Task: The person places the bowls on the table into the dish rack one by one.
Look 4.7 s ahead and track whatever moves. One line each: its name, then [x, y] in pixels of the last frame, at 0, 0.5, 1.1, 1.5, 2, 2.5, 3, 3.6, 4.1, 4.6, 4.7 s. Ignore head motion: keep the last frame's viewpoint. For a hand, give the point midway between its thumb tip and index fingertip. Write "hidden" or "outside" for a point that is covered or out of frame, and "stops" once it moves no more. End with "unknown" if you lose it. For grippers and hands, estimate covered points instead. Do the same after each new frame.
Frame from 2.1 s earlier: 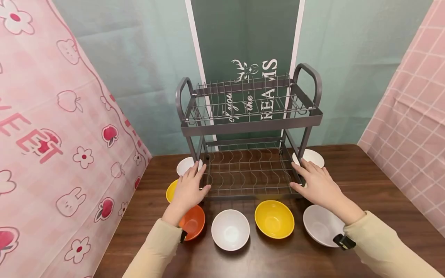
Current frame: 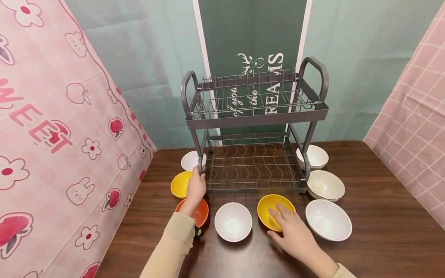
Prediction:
yellow bowl: [275, 212] [275, 212] [275, 212] [276, 211] [278, 212] [279, 212] [274, 205] [263, 199] [258, 196] [254, 194] [252, 195]
left hand: [207, 172] [207, 172] [207, 172] [207, 172] [207, 172] [205, 171] [222, 179] [245, 190] [247, 191] [242, 193] [241, 194]
right hand: [274, 224] [274, 229] [279, 233] [280, 235] [282, 237] [281, 237] [276, 230] [268, 224] [263, 220] [260, 218] [258, 217]

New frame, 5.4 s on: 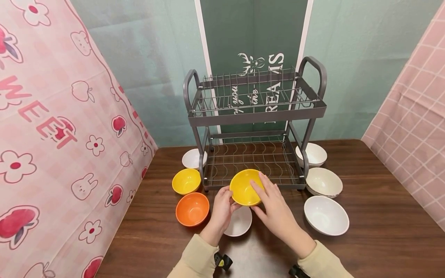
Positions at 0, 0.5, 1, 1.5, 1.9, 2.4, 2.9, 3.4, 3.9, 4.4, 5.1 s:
yellow bowl: [247, 188] [249, 186] [253, 184] [252, 184] [253, 183] [252, 182] [250, 178] [247, 171] [246, 168] [243, 159] [244, 145]
left hand: [238, 191] [240, 190] [245, 190] [247, 191] [249, 193] [249, 192] [245, 187] [238, 183] [234, 186] stops
right hand: [257, 197] [264, 190] [264, 189] [262, 188] [262, 188] [260, 186] [258, 182] [256, 175] [253, 172] [249, 160] [249, 145]

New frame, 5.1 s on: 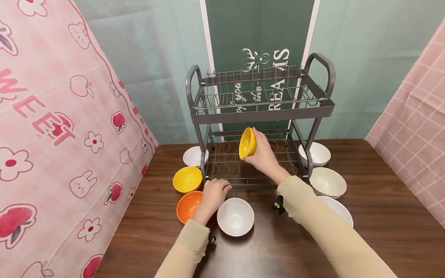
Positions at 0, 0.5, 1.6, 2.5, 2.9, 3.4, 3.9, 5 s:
yellow bowl: [248, 144] [247, 145] [244, 139] [242, 138] [242, 137] [240, 138] [240, 138] [244, 140]
right hand: [253, 144] [253, 144] [248, 139] [246, 138] [246, 138] [244, 139] [245, 139] [252, 144]

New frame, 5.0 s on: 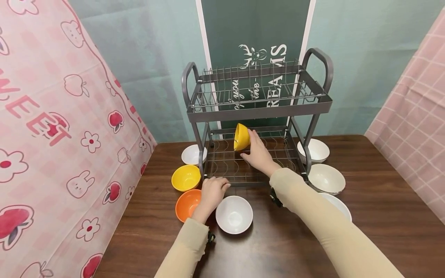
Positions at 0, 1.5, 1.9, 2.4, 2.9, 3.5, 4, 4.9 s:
small white bowl: [234, 215] [234, 215] [234, 215] [234, 215] [234, 215] [234, 215] [234, 215] [247, 209]
right hand: [250, 142] [245, 185] [243, 203] [241, 220] [244, 230] [245, 232] [249, 236] [261, 232]

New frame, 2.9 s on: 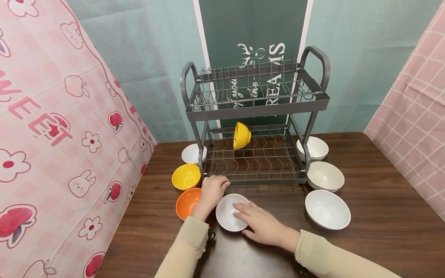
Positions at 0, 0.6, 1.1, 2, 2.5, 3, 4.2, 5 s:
small white bowl: [233, 212] [233, 212] [234, 213] [247, 206] [254, 203] [254, 199] [245, 191] [250, 190]
left hand: [234, 184] [234, 184] [233, 184] [234, 186] [235, 182] [242, 187] [236, 192] [242, 193]
right hand: [243, 227] [244, 229] [248, 233] [260, 229] [265, 226] [265, 223] [263, 195] [259, 196]

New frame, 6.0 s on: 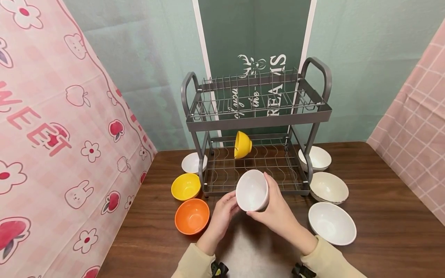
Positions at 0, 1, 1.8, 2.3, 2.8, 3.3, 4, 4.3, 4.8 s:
small white bowl: [252, 191] [260, 171] [269, 147] [261, 147] [257, 146] [252, 145] stops
right hand: [261, 194] [268, 174] [276, 147] [267, 145] [264, 145] [256, 144] [253, 143] stops

